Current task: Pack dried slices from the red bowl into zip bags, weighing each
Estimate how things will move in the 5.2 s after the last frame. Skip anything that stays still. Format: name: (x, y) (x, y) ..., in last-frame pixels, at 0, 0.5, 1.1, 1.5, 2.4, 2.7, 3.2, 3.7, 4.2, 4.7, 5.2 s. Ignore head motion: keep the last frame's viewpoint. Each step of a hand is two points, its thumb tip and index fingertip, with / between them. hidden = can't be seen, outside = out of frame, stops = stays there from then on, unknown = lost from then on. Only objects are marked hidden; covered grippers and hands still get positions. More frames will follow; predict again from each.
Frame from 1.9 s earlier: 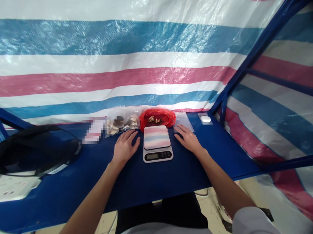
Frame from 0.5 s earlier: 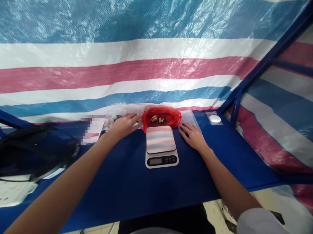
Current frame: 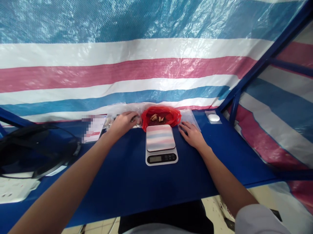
small clear zip bag: (137, 120) (130, 114) (157, 136) (156, 137) (153, 130) (152, 128) stops
left hand: (137, 119)/(139, 115) (133, 115)/(130, 109) (151, 137)/(149, 130) (145, 136)/(144, 130) (152, 121)/(153, 122) (155, 119)/(153, 125) (155, 119)/(153, 125) (155, 122)/(153, 126) (152, 121)/(149, 127) (151, 122)/(147, 128) (149, 123)/(147, 123)
right hand: (181, 130)/(178, 125) (185, 129)/(181, 124) (169, 126)/(166, 118) (165, 127)/(165, 124) (157, 119)/(154, 116) (155, 119)/(152, 117) (154, 122)/(152, 120) (155, 125)/(154, 126) (157, 123)/(157, 125) (155, 125)/(156, 127) (156, 123)/(157, 123)

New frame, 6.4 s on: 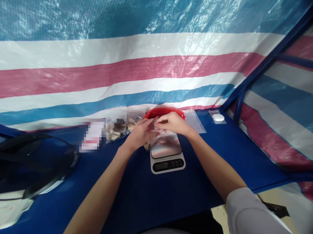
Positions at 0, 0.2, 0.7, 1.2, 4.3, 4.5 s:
small clear zip bag: (156, 135) (157, 129) (158, 121) (160, 113) (157, 106) (157, 105)
left hand: (159, 133)/(158, 120) (158, 133)/(156, 124) (155, 128)/(149, 125) (155, 118)/(151, 114) (151, 101)/(149, 104) (151, 102)/(149, 105)
right hand: (158, 126)/(157, 130) (159, 122)/(157, 122) (167, 112)/(165, 111) (168, 104)/(166, 105) (167, 111)/(165, 111) (165, 111)/(164, 111)

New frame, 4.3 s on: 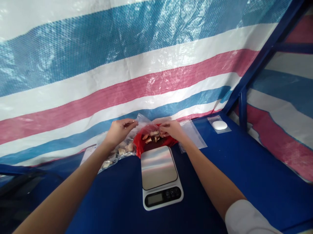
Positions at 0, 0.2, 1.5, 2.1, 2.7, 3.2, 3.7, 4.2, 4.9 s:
small clear zip bag: (147, 125) (146, 125) (141, 132) (146, 145) (155, 167) (168, 158) (193, 145) (191, 135) (191, 134)
left hand: (137, 124)/(137, 126) (138, 125)/(138, 127) (135, 131)/(134, 131) (137, 140)/(140, 140) (155, 162)/(154, 156) (165, 159)/(164, 162) (181, 148)/(182, 144) (200, 155)/(198, 151) (196, 156)/(194, 149)
right hand: (160, 128)/(158, 129) (157, 129)/(156, 129) (155, 129)/(154, 130) (162, 138)/(162, 135) (165, 156)/(165, 152) (182, 148)/(180, 139) (199, 127)/(198, 126) (190, 121)/(191, 122) (194, 122)/(191, 118)

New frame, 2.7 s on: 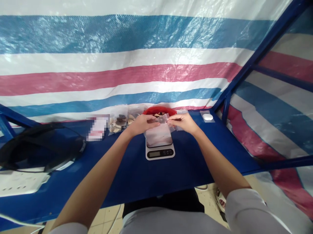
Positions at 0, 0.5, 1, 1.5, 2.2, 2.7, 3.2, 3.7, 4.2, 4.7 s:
small clear zip bag: (160, 127) (170, 124) (187, 121) (186, 118) (186, 117) (182, 117) (185, 119) stops
left hand: (161, 124)/(159, 123) (168, 122)/(166, 126) (179, 121)/(179, 119) (189, 131)/(188, 129) (186, 133)/(186, 129) (187, 134)/(185, 129) (187, 131)/(184, 128) (160, 130)/(160, 128) (140, 139)/(139, 132) (141, 139)/(139, 131)
right hand: (168, 122)/(167, 122) (180, 120)/(178, 117) (193, 110)/(192, 111) (186, 109)/(186, 110) (189, 109)/(188, 106) (179, 119)/(176, 117) (180, 116)/(176, 115) (178, 131)/(176, 127) (176, 138)/(173, 131) (176, 137)/(173, 131)

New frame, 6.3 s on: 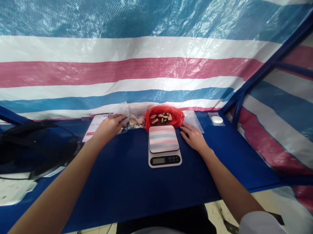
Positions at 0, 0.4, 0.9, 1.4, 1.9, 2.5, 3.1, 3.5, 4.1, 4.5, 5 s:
small clear zip bag: (121, 118) (121, 119) (118, 117) (159, 137) (157, 141) (153, 134) (151, 131) stops
left hand: (125, 121)/(127, 117) (123, 122)/(126, 118) (121, 117)/(124, 110) (156, 142)/(154, 133) (151, 143)/(151, 135) (142, 133)/(139, 126) (157, 122)/(155, 130) (156, 115)/(154, 124) (157, 119)/(155, 124) (158, 121)/(157, 125) (156, 121)/(155, 125)
right hand: (181, 132)/(179, 127) (182, 132)/(179, 127) (185, 131)/(180, 126) (170, 130)/(166, 121) (164, 131)/(162, 126) (162, 127)/(162, 124) (156, 123)/(156, 119) (155, 124)/(153, 123) (158, 124)/(156, 124) stops

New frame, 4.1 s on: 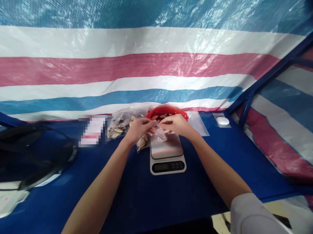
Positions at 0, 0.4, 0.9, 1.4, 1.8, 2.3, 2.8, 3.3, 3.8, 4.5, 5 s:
small clear zip bag: (152, 136) (152, 136) (152, 136) (153, 136) (156, 135) (156, 134) (157, 134) (158, 134) (161, 127) (161, 131) (162, 125)
left hand: (159, 122)/(157, 127) (160, 124)/(159, 128) (159, 124)/(157, 128) (156, 126)/(153, 129) (156, 124)/(157, 128) (152, 127)/(147, 131) (156, 122)/(152, 127) (154, 126)/(156, 121) (165, 133)/(164, 118) (164, 130)/(164, 123) (165, 129)/(161, 119)
right hand: (160, 126)/(158, 127) (160, 128)/(158, 129) (161, 127)/(159, 128) (164, 125)/(162, 128) (159, 126)/(158, 128) (162, 127)/(163, 128) (163, 126)/(162, 125) (166, 124)/(165, 124) (166, 123)/(165, 123) (157, 125)/(159, 128) (167, 121)/(164, 120)

